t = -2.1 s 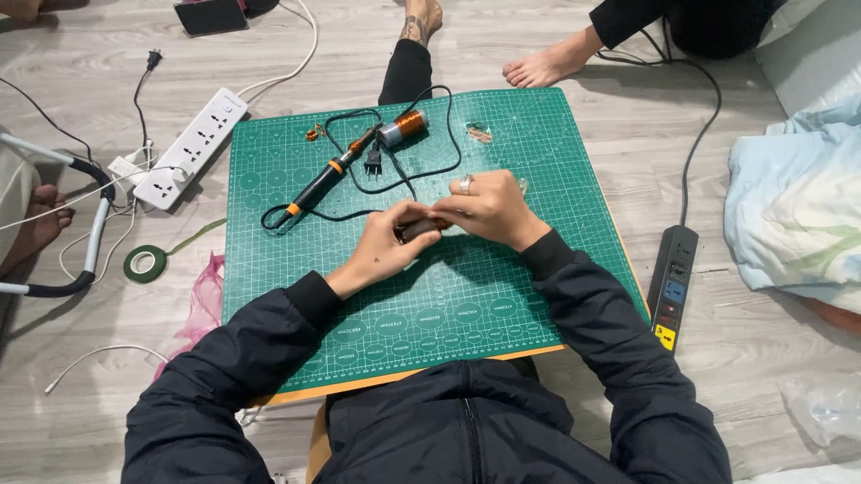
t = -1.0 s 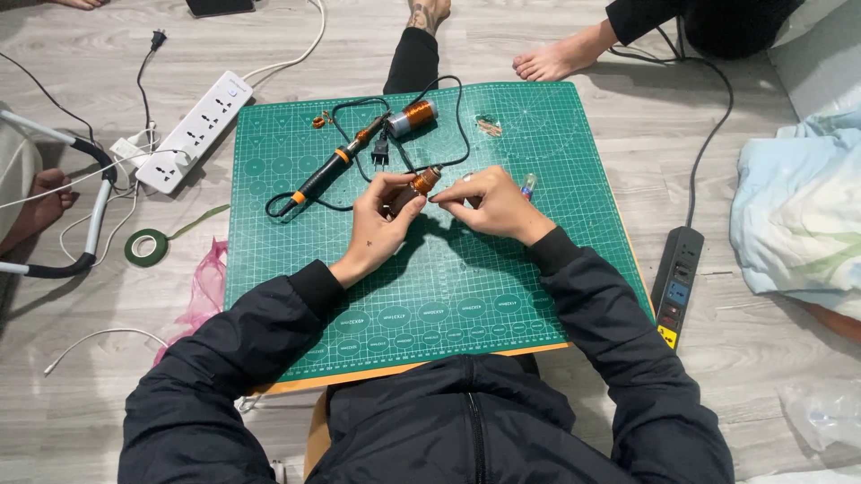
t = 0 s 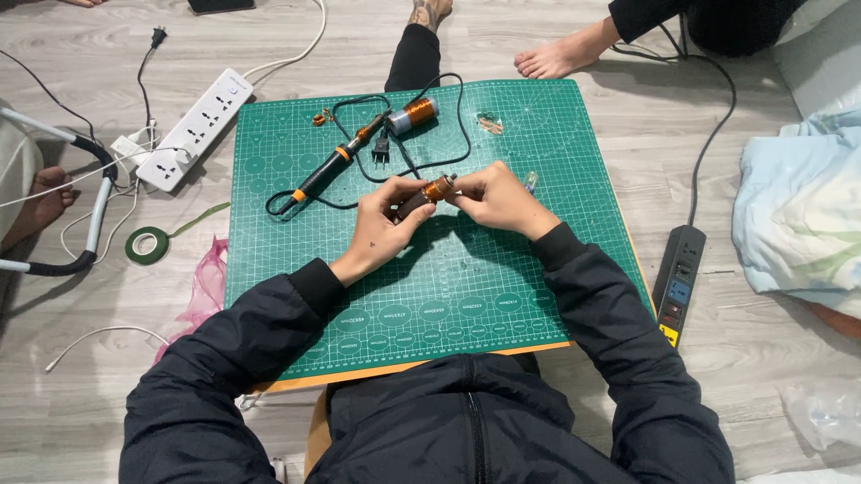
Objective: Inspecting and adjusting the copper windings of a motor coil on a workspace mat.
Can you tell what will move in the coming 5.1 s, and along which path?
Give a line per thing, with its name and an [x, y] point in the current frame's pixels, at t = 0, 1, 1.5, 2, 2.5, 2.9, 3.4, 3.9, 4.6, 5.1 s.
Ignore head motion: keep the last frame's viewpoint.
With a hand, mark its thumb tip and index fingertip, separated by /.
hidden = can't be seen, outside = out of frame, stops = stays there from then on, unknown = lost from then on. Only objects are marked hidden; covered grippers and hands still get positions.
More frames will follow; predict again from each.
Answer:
dark cylindrical motor coil with copper windings: [424, 198] [423, 204] [422, 192] [436, 208] [428, 210] [416, 193] [425, 191] [413, 189] [389, 176] [381, 168]
left hand: [430, 207]/[425, 182] [436, 212]/[430, 190] [427, 200]/[424, 178] [439, 213]/[442, 191] [438, 220]/[437, 193] [426, 200]/[420, 179] [423, 191]/[429, 177] [426, 195]/[427, 181] [405, 179]/[404, 170] [394, 172]/[394, 165]
right hand: [455, 200]/[445, 202] [439, 193]/[442, 198] [449, 202]/[443, 207] [460, 196]/[448, 193] [439, 193]/[446, 196] [440, 193]/[437, 199] [441, 207]/[440, 202] [442, 197]/[439, 192] [453, 184]/[431, 186] [482, 176]/[459, 183]

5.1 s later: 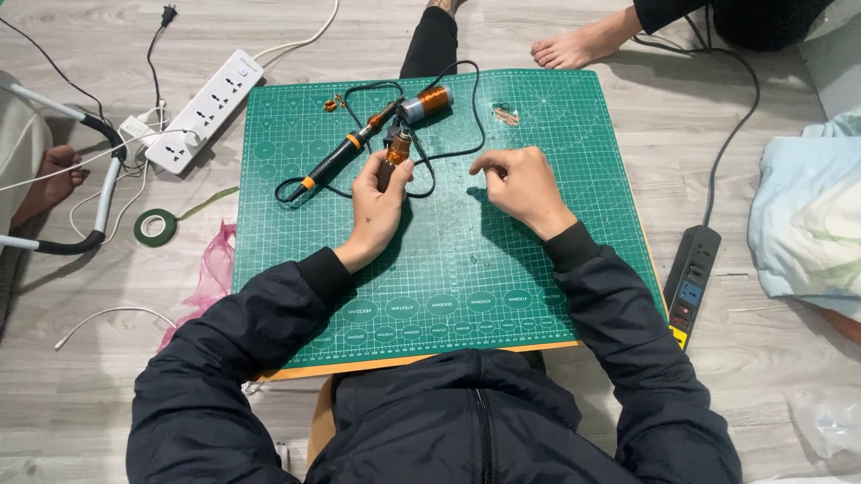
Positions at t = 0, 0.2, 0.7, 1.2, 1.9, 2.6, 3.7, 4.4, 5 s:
dark cylindrical motor coil with copper windings: [394, 157] [395, 160] [456, 236] [456, 217] [423, 177] [453, 216] [418, 167] [440, 199] [445, 213]
left hand: [407, 162]/[407, 154] [412, 163]/[411, 154] [457, 248]/[463, 196] [459, 231]/[460, 206] [432, 184]/[428, 163] [455, 226]/[458, 189] [409, 171]/[417, 161] [437, 198]/[445, 182] [451, 224]/[450, 189]
right hand: [497, 167]/[473, 174] [494, 175]/[471, 180] [484, 159]/[473, 156] [486, 154]/[474, 153] [471, 181]/[458, 186] [462, 173]/[468, 180] [453, 186]/[437, 187] [464, 193]/[454, 195] [457, 188]/[458, 187]

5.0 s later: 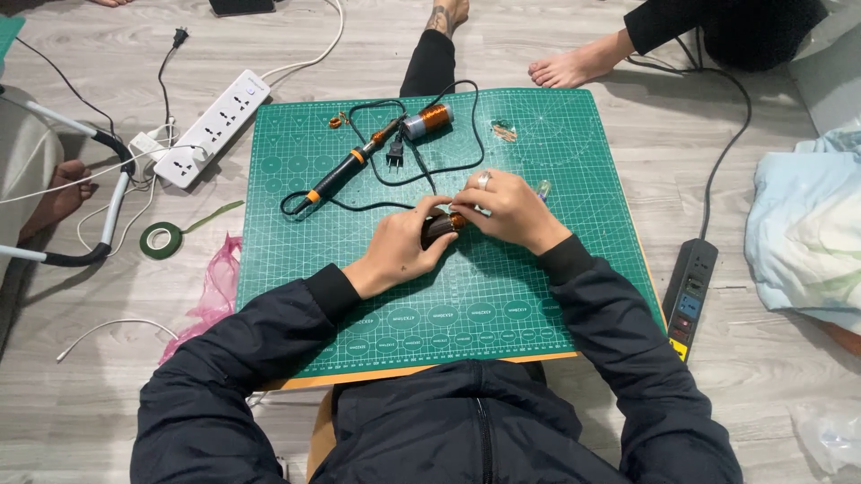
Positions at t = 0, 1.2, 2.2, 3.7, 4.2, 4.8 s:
dark cylindrical motor coil with copper windings: [443, 225] [421, 195] [411, 192] [404, 191] [398, 188] [396, 187]
left hand: [449, 235]/[448, 202] [428, 204]/[430, 183] [430, 198]/[417, 178] [426, 197]/[406, 174] [421, 194]/[399, 172] [417, 191]/[397, 172]
right hand: [455, 201]/[455, 200] [438, 215]/[441, 197] [445, 207]/[449, 209] [445, 196]/[438, 192] [451, 212]/[441, 214] [463, 176]/[458, 164]

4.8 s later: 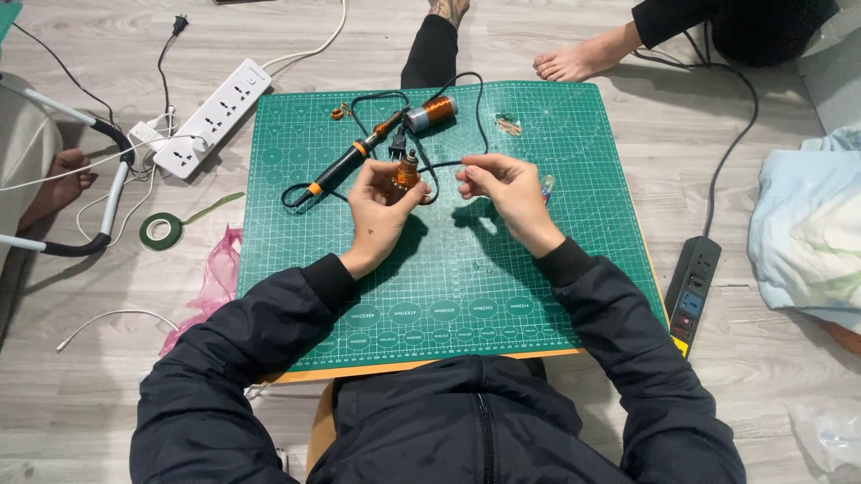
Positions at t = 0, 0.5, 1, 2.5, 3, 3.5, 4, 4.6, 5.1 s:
dark cylindrical motor coil with copper windings: [401, 180] [401, 182] [396, 175] [409, 180] [417, 181] [429, 198] [435, 191] [432, 192] [441, 183]
left hand: [422, 184]/[403, 165] [423, 183]/[403, 168] [417, 176]/[397, 165] [426, 185]/[416, 172] [433, 185]/[425, 171] [445, 215]/[435, 180] [428, 187]/[431, 177] [448, 211]/[431, 178] [438, 189]/[439, 168]
right hand: [469, 170]/[464, 158] [475, 162]/[478, 150] [466, 186]/[462, 185] [500, 185]/[486, 193] [448, 195]/[443, 189] [450, 199]/[442, 184] [455, 192]/[444, 179] [451, 195]/[440, 183] [458, 187]/[442, 168]

